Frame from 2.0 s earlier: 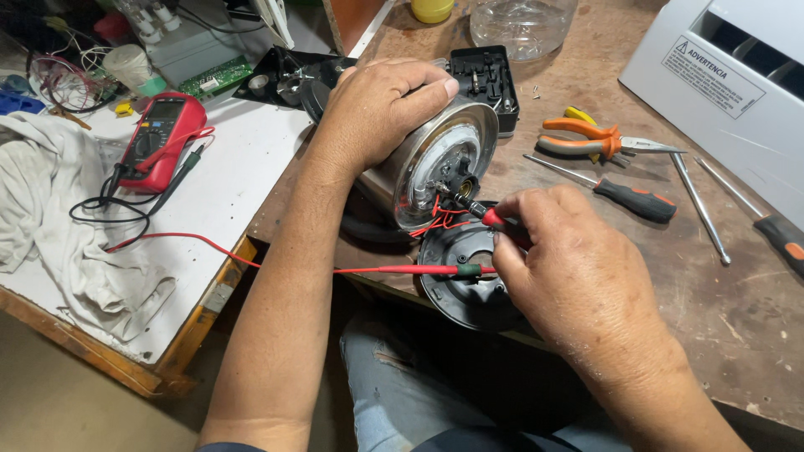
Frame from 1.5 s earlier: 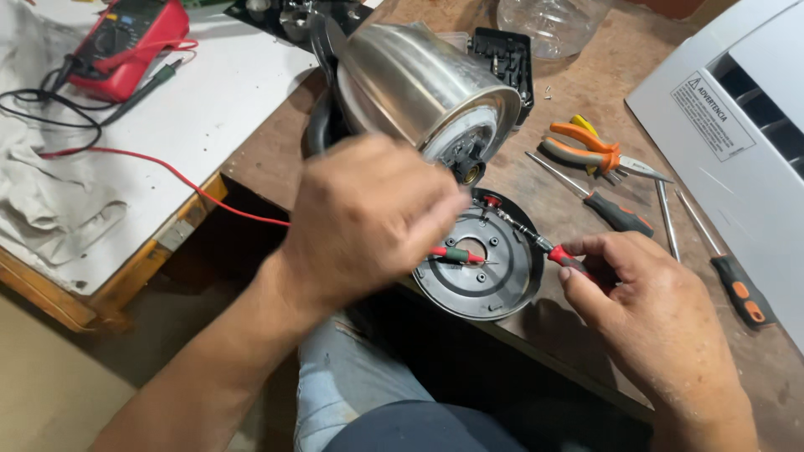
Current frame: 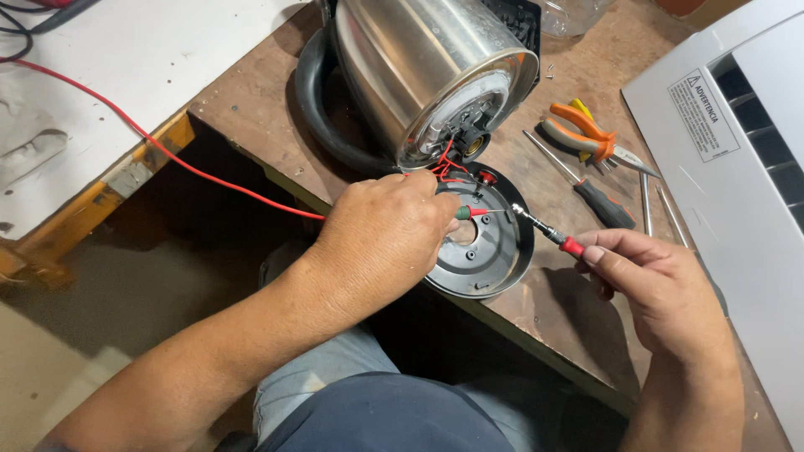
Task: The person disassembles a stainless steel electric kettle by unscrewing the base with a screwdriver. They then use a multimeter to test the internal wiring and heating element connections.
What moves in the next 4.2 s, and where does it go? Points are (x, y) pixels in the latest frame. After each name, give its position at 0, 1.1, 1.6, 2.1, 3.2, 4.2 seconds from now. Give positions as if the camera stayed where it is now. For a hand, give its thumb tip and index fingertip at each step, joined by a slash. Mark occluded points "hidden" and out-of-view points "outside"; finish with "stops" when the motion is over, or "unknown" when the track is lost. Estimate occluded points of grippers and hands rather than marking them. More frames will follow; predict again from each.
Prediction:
red and black bit screwdriver: (578, 250) (575, 256) (576, 253) (586, 228) (571, 237) (583, 239)
red multimeter probe: (460, 213) (465, 217) (467, 213) (466, 214) (473, 206) (486, 224)
small metal screwdriver bit: (521, 211) (515, 220) (516, 214) (525, 219) (517, 205) (539, 227)
left hand: (454, 225)/(437, 224) (459, 230)/(448, 220) (463, 225)/(447, 219) (464, 225)/(445, 224) (466, 224)/(452, 217) (480, 239)/(462, 236)
right hand: (590, 253)/(571, 248) (587, 260)/(569, 253) (587, 257)/(571, 249) (583, 236)/(578, 223) (575, 245)/(568, 235) (581, 238)/(565, 236)

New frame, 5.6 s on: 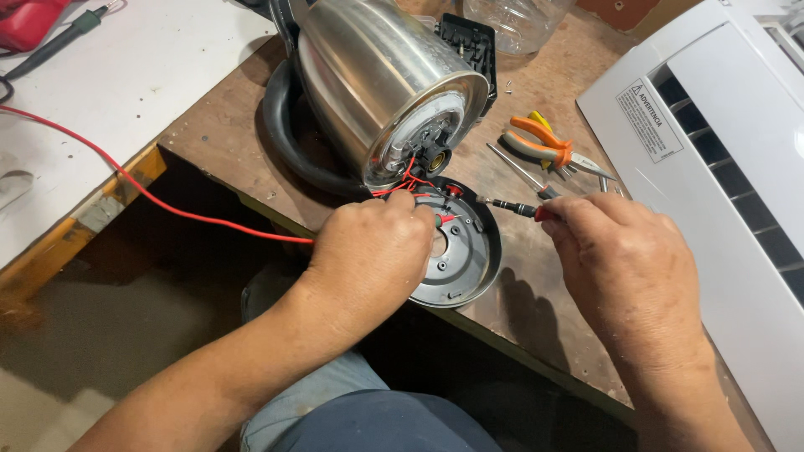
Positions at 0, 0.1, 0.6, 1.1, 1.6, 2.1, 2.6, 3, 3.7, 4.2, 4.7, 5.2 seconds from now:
stainless steel electric kettle: (383, 90) (383, 90) (383, 90) (397, 96) (404, 103) (404, 101) (404, 94) (411, 89) (404, 90) (399, 92) (398, 102) (401, 107)
red and black bit screwdriver: (548, 215) (545, 223) (535, 222) (511, 240) (496, 235) (486, 245) (486, 226) (482, 211) (473, 213) (474, 218) (464, 221) (461, 217)
red multimeter probe: (435, 221) (423, 221) (434, 249) (418, 244) stops
small metal screwdriver bit: (484, 201) (482, 206) (482, 177) (462, 192) (449, 189) (431, 197) (434, 182) (436, 169) (438, 173) (438, 176) (437, 188) (433, 185)
left hand: (426, 234)/(413, 234) (414, 234)/(399, 237) (433, 264)/(418, 254) (445, 92)/(455, 32) (476, 62)/(463, 56) (468, 42)/(439, 65) (459, 26)/(435, 39) (463, 25)/(448, 36) (460, 33)/(438, 62) (469, 34)/(451, 39) (464, 47)/(449, 43) (460, 44)/(449, 42)
right hand: (547, 218)/(555, 217) (546, 232)/(553, 220) (536, 237)/(534, 214) (516, 254)/(503, 235) (503, 251)/(495, 230) (491, 259)/(485, 238) (494, 241)/(487, 225) (490, 219)/(482, 206) (481, 228)/(482, 211) (481, 243)/(481, 220) (469, 241)/(472, 216) (466, 227)/(454, 211)

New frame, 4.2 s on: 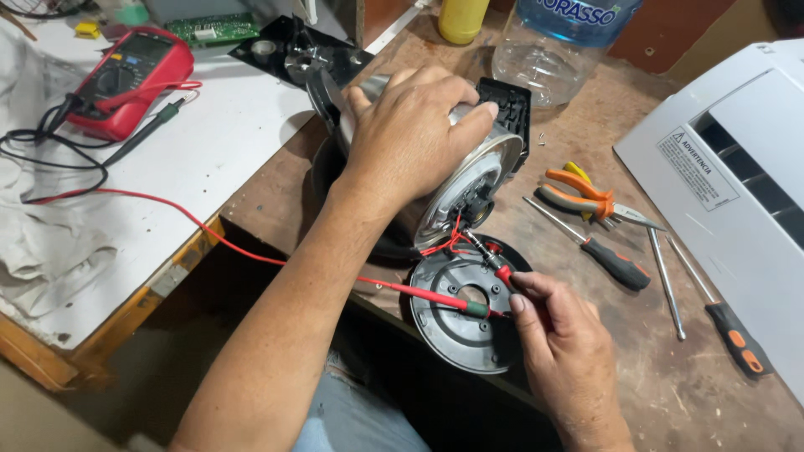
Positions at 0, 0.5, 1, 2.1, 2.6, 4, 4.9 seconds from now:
red and black bit screwdriver: (509, 277) (499, 279) (495, 275) (504, 264) stops
right hand: (517, 303)/(517, 279) (505, 301)/(506, 275) (502, 287)/(488, 269) (501, 283)/(502, 252) (494, 279)/(505, 252) (508, 268)/(511, 249) (506, 269)/(507, 258)

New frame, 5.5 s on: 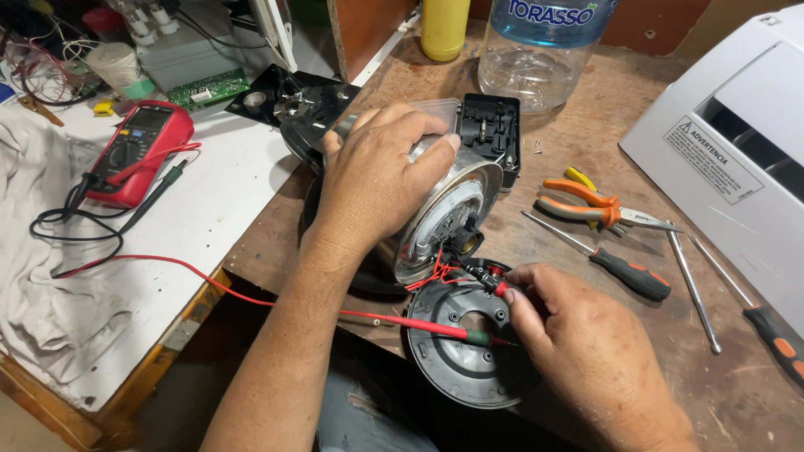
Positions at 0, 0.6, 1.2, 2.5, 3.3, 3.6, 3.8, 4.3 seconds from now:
red and black bit screwdriver: (505, 291) (566, 321) (606, 320) (612, 326) (607, 319) (596, 312) (583, 317) (579, 302)
red multimeter probe: (452, 333) (452, 333) (452, 333) (472, 332) (468, 321) stops
small metal screwdriver bit: (455, 260) (509, 296) (542, 285) (568, 314) (555, 300) (528, 301) (523, 311) (494, 320)
left hand: (452, 144)/(447, 141) (440, 136)/(440, 148) (488, 305)/(461, 304) (445, 341)/(451, 344) (456, 332)/(453, 339) (445, 335)/(443, 335) stops
right hand: (509, 302)/(510, 286) (580, 337)/(580, 314) (615, 326)/(608, 325) (621, 323)/(612, 319) (612, 323)/(608, 311) (598, 332)/(604, 322) (603, 328)/(585, 315) (555, 312)/(570, 280)

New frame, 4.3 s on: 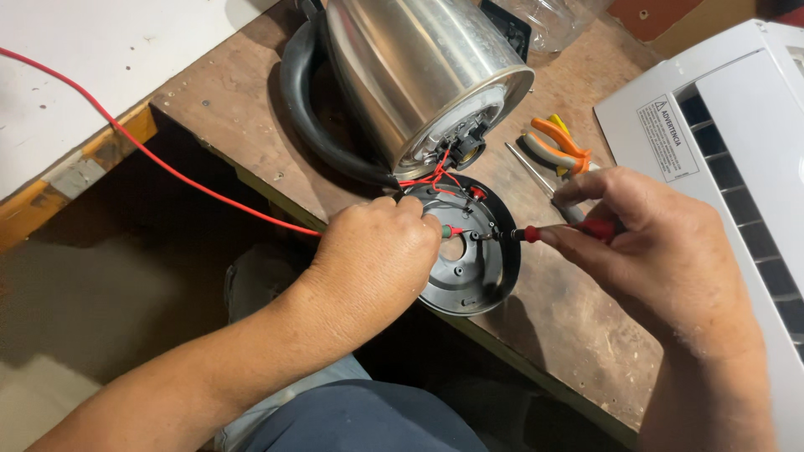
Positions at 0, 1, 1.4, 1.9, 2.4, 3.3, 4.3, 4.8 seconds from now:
red and black bit screwdriver: (568, 231) (577, 175) (591, 175) (596, 167) (654, 168) (730, 187) (765, 198) (708, 178)
red multimeter probe: (442, 231) (447, 232) (452, 228) (474, 236) (399, 222) (399, 222) hidden hidden
small metal screwdriver bit: (479, 236) hidden hidden hidden (524, 206) hidden (573, 189) (526, 173)
left hand: (413, 248)/(417, 248) (420, 240)/(419, 242) (426, 234)/(422, 241) (471, 244)/(453, 239) (519, 213)/(508, 213) (572, 175)/(550, 168) (582, 176)/(573, 183) (530, 151)/(529, 171)
right hand: (541, 237)/(565, 211) (498, 221)/(501, 208) (509, 207)/(518, 197) (510, 205)/(515, 199) (560, 174)/(559, 183) (606, 166)/(608, 181) (624, 170)/(628, 184) (579, 181)/(584, 208)

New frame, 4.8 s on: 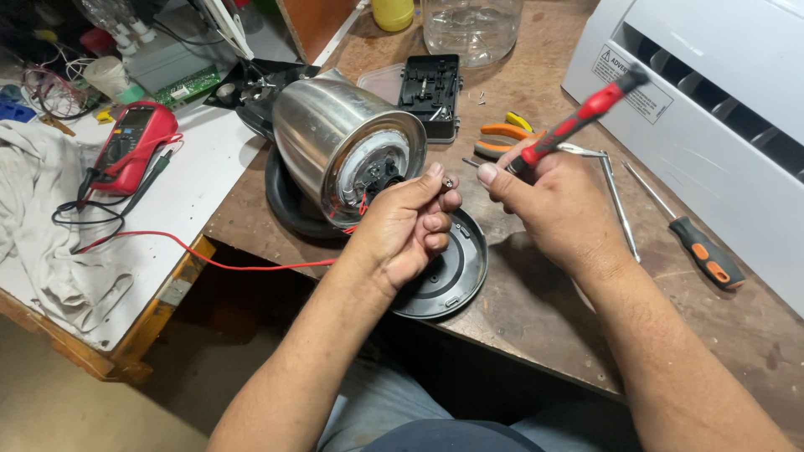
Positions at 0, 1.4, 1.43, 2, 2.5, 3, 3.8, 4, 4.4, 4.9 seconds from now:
red and black bit screwdriver: (568, 127) (442, 211) stops
red multimeter probe: hidden (357, 179) (360, 178) (425, 183) (427, 178) (424, 185) (432, 181) (428, 183) (423, 192) (426, 192)
small metal screwdriver bit: (448, 183) (374, 266) (374, 265) (372, 256) (374, 254) (371, 250) stops
left hand: (440, 166)/(452, 181) (368, 267)/(373, 253) (369, 267)/(374, 253) (365, 259)/(370, 248) (366, 256)/(370, 246) (363, 252)/(369, 241) (364, 248)/(375, 246) (362, 247)/(374, 246) (361, 240)/(373, 256) (359, 234)/(364, 261)
right hand: (482, 174)/(504, 195) (380, 240)/(382, 238) (378, 236)/(380, 236) (389, 229)/(382, 217) (395, 226)/(390, 221) (390, 225)/(382, 216) (395, 221)/(391, 219) (388, 223)/(383, 220) (390, 235)/(381, 226) (391, 230)/(385, 217)

